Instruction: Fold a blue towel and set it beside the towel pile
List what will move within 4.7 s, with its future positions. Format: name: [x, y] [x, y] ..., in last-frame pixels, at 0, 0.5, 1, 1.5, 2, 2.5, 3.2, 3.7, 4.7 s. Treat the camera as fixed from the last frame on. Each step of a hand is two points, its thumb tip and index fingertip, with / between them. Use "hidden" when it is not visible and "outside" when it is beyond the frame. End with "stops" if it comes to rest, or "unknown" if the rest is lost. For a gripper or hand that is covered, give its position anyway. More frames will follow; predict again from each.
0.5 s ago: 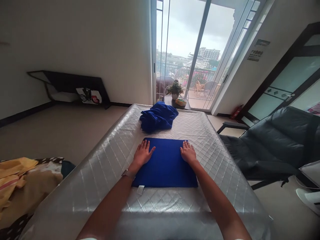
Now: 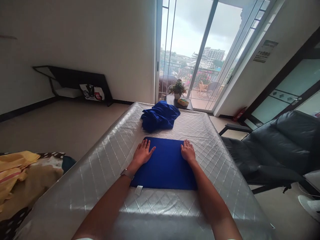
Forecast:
left hand: [155, 148]/[149, 141] [174, 146]/[169, 140] [154, 142]/[149, 137] [154, 143]/[149, 136] [188, 153]/[184, 146] [153, 158]/[149, 148] [185, 165]/[182, 155] [150, 169]/[146, 157] [156, 179]/[151, 164]

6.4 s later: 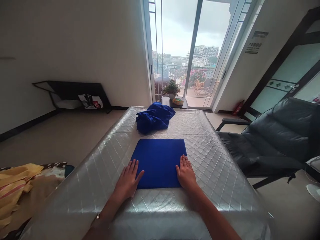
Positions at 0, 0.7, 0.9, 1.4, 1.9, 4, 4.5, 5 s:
left hand: [144, 172]/[140, 160] [146, 169]/[139, 158] [171, 161]/[167, 151] [160, 155]/[155, 147] [146, 153]/[140, 146] unknown
right hand: [177, 166]/[181, 157] [176, 153]/[181, 146] [177, 154]/[181, 147] [177, 153]/[181, 146] [175, 150]/[179, 143] [176, 145]/[179, 140] stops

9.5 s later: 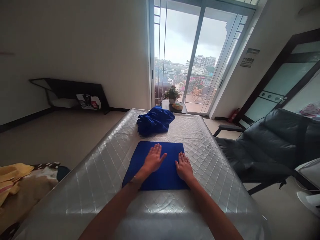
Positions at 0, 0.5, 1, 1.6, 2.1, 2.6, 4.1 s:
folded blue towel: [158, 165] [158, 165] [158, 165] [158, 165] [158, 165] [159, 165] [225, 183]
left hand: [165, 155]/[160, 147] [156, 165]/[151, 155] [147, 165]/[141, 155] [167, 179]/[166, 166] [138, 187]/[137, 174] [138, 191]/[135, 189] [149, 162]/[152, 157]

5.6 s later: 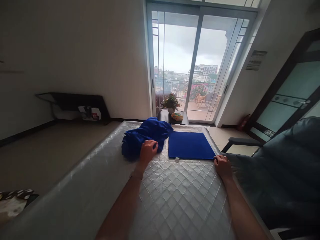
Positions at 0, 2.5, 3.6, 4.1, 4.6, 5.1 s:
right hand: [216, 159]/[214, 158] outside unknown

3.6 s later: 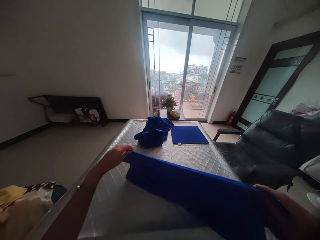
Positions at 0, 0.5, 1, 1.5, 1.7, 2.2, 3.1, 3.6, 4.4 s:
long blue towel: [193, 190] [174, 205] [169, 216] [172, 218] [174, 217] [167, 182] [158, 171] [158, 178] [159, 182]
left hand: [131, 151]/[132, 151] [78, 199]/[83, 199] [112, 194]/[118, 182] [126, 179]/[127, 181] [124, 182]/[128, 184] [99, 141]/[101, 137] [98, 201]/[99, 198] [94, 211]/[95, 208] [154, 167]/[158, 164]

